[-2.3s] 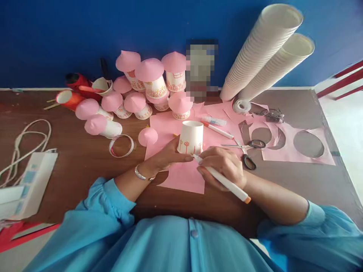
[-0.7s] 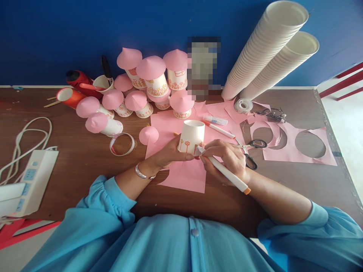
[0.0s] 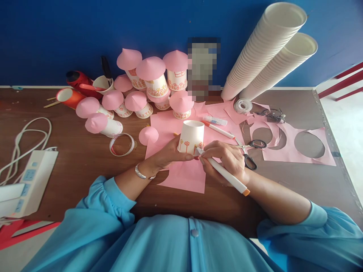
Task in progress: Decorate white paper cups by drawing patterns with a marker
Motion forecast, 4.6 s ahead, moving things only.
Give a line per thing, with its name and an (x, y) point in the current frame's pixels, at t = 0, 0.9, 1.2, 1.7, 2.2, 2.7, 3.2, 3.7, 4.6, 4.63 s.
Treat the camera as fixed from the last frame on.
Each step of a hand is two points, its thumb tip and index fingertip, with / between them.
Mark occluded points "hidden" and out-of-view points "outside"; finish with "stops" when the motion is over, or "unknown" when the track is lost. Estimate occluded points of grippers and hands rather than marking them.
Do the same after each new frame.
white marker with orange end: (223, 172) (224, 171) (224, 172) (225, 171) (224, 172) (224, 171) (224, 172) (225, 174) (219, 184) (219, 184)
right hand: (203, 155)/(203, 159) (204, 154)/(203, 156) (203, 154)/(204, 158) (205, 153)/(206, 157) (204, 154)/(205, 158) (206, 152)/(206, 156) (204, 154)/(204, 158) (203, 156)/(204, 160) (196, 173)/(197, 173) (197, 173)/(197, 173)

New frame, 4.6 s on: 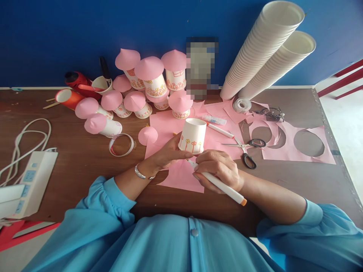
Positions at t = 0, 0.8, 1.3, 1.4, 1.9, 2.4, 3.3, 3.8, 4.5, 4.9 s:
white marker with orange end: (218, 183) (220, 175) (222, 172) (223, 172) (221, 167) (217, 171) (222, 162) (221, 165) (220, 166) (220, 168)
left hand: (194, 156)/(198, 141) (189, 154)/(194, 142) (188, 153)/(195, 138) (189, 154)/(195, 139) (190, 154)/(198, 142) (190, 157)/(196, 142) (190, 147)/(197, 137) (189, 153)/(195, 141) stops
right hand: (195, 173)/(196, 173) (198, 163)/(201, 163) (201, 158)/(202, 159) (202, 158)/(203, 159) (201, 159)/(203, 156) (198, 163)/(199, 160) (201, 155)/(202, 152) (200, 159)/(200, 155) stops

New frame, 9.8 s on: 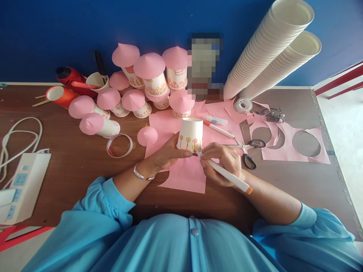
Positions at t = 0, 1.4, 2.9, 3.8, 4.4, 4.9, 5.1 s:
left hand: (194, 153)/(200, 140) (195, 162)/(202, 144) (195, 157)/(198, 143) (194, 156)/(199, 143) (194, 156)/(197, 143) (195, 157)/(198, 143) (197, 159)/(199, 144)

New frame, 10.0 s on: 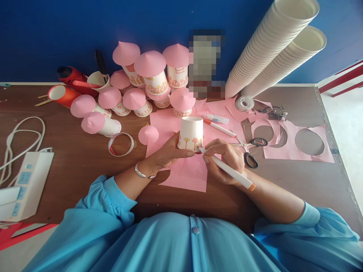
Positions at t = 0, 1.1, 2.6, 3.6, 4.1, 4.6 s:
white marker with orange end: (227, 168) (226, 170) (235, 163) (230, 171) (229, 169) (228, 169)
right hand: (206, 156)/(205, 157) (205, 157)/(206, 158) (211, 158)/(213, 156) (207, 159)/(208, 160) stops

